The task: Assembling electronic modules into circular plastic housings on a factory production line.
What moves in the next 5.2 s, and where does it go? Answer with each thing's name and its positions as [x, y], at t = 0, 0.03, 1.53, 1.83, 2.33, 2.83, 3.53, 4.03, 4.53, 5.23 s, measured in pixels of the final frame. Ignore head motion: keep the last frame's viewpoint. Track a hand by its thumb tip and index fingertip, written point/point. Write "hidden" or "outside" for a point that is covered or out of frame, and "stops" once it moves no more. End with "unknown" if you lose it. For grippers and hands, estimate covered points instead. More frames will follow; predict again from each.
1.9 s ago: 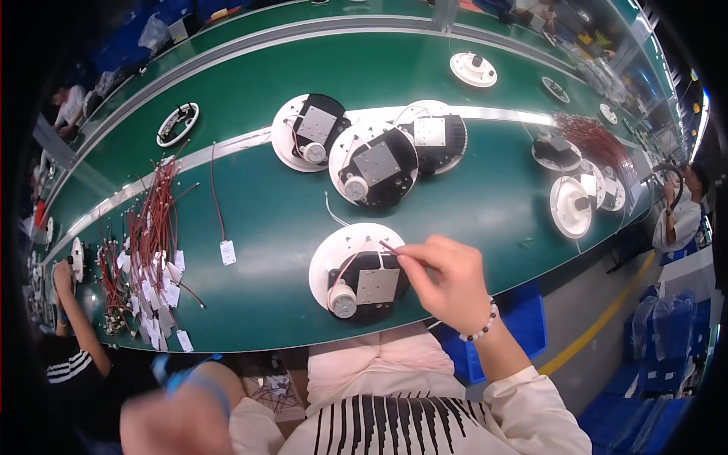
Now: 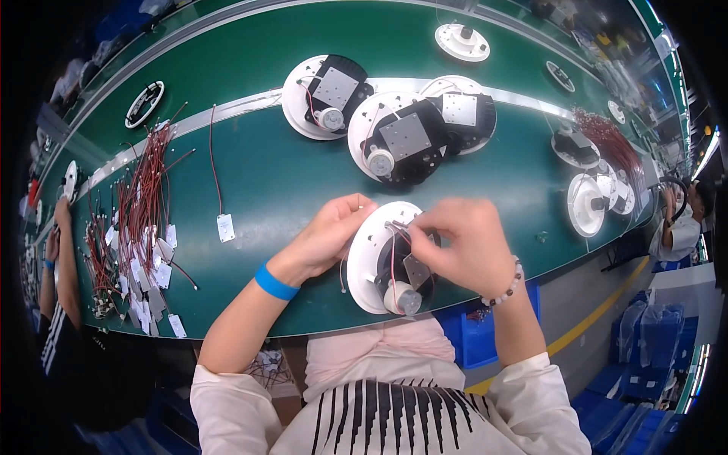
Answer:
round white housing with black motor plate: [389, 258] [389, 259] [404, 276] [404, 277] [404, 314] [100, 170] [63, 238] stops
round white housing with black motor plate: [462, 42] [462, 42] [462, 42] [462, 42] [462, 42] [462, 42] [462, 42] [375, 21] outside [357, 226]
pair of red wires with small circuit boards: [400, 229] [401, 229] [356, 221] [324, 222] [289, 258] hidden hidden hidden hidden hidden
left hand: [378, 202]/[383, 217] [377, 202]/[382, 217] [275, 195]/[282, 198] [221, 207]/[224, 199] [402, 265]/[400, 244] [100, 200]/[93, 205] [212, 67]/[205, 60] [354, 51]/[355, 51] [341, 10]/[336, 3] [207, 225]/[197, 221]
right hand: [422, 228]/[421, 225] [421, 229]/[421, 226] [402, 219]/[395, 223] [395, 221]/[385, 227] [419, 241]/[406, 245] [411, 307]/[413, 280] [398, 302]/[397, 292] [395, 303]/[396, 294] [403, 293]/[401, 279] [410, 209]/[387, 197]

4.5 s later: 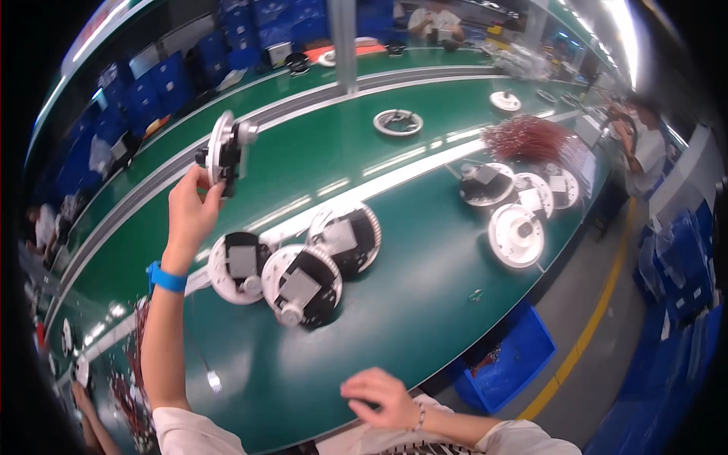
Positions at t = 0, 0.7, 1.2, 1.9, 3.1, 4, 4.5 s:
round white housing with black motor plate: [225, 154] [304, 357] [316, 364] [303, 386] stops
red wire with white module: [199, 350] [199, 350] [195, 341] [396, 397] [389, 384] [269, 415] [316, 396]
red wire with green circuit board: hidden hidden hidden hidden hidden [326, 418] [320, 398]
left hand: [220, 191]/[214, 186] [203, 378]/[195, 376] [205, 354]/[201, 356] [156, 422]/[157, 431] [58, 353]/[62, 351] outside [234, 387]/[233, 369]
right hand: [356, 397]/[349, 389] [326, 340]/[313, 332] [333, 351]/[324, 328] [401, 395]/[398, 414] [388, 400]/[396, 418] outside/[267, 453] [334, 402]/[323, 414]

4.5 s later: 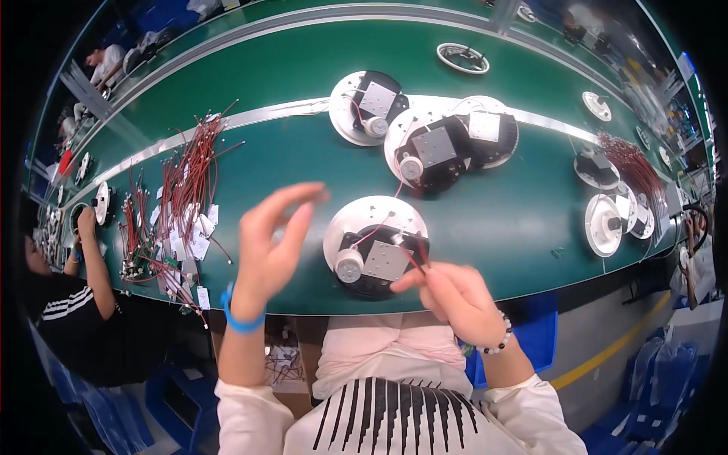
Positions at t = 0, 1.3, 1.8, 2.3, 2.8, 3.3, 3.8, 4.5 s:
red wire with white module: [422, 253] [437, 227] [425, 206] [393, 228] [382, 224] [406, 217] [410, 223] [397, 207]
red wire with green circuit board: [415, 262] [434, 227] [423, 207] [384, 226] [377, 222] [406, 214] [410, 220] [398, 209]
left hand: [308, 216]/[318, 195] [411, 215]/[424, 207] [404, 196]/[411, 182] [366, 182]/[397, 191] [370, 202]/[388, 204] [374, 203]/[373, 223] [376, 202]/[378, 220] [381, 205]/[397, 197]
right hand: [434, 270]/[403, 284] [439, 253]/[424, 256] [439, 219]/[419, 225] [399, 239]/[398, 225] [400, 239]/[395, 220] [425, 223]/[427, 226] [426, 225]/[434, 236] [409, 215]/[417, 219]

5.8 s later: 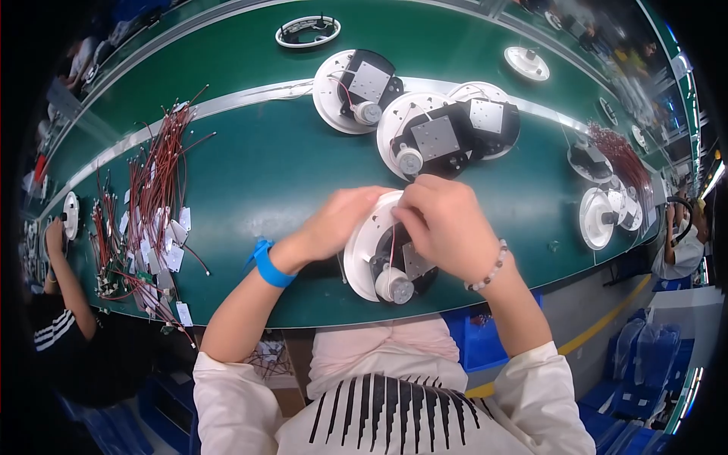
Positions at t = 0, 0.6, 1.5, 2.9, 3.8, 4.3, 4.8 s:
round white housing with black motor plate: [387, 248] [396, 251] [403, 269] [111, 171] [70, 235] stops
round white housing with black motor plate: [527, 64] [527, 64] [527, 64] [527, 64] [545, 8] [443, 268] [432, 319]
red wire with white module: hidden [341, 231] [304, 208] hidden hidden hidden hidden
red wire with green circuit board: hidden [341, 231] [305, 195] hidden hidden hidden hidden
left hand: [378, 196]/[401, 199] [365, 199]/[370, 206] [395, 207]/[407, 197] [109, 198]/[94, 172] [173, 251]/[146, 181] [357, 232]/[387, 227] [403, 309]/[407, 279]
right hand: [408, 212]/[414, 209] [398, 188]/[398, 183] [412, 214]/[406, 215] [514, 72]/[508, 75] [531, 57]/[540, 37] [440, 322]/[443, 255] [472, 232]/[420, 265]

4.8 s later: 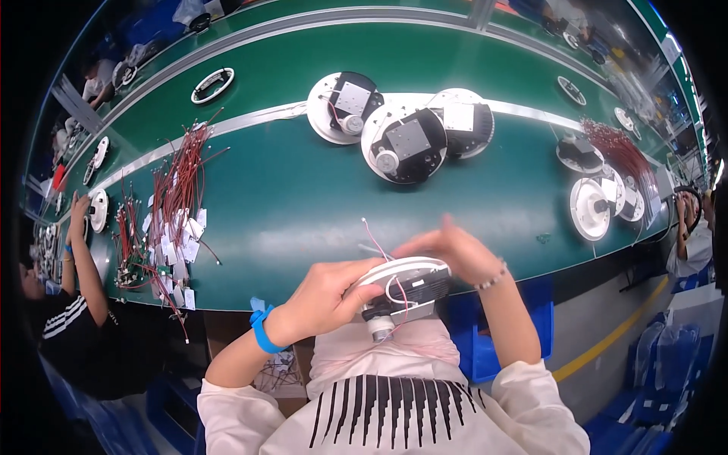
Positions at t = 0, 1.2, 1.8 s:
round white housing with black motor plate: [398, 289] [417, 304] [414, 311]
left hand: [381, 289]/[387, 263] [398, 313]/[396, 284] [397, 318]/[390, 294]
right hand: [442, 217]/[402, 254] [416, 274]/[456, 280] [406, 289]/[406, 292]

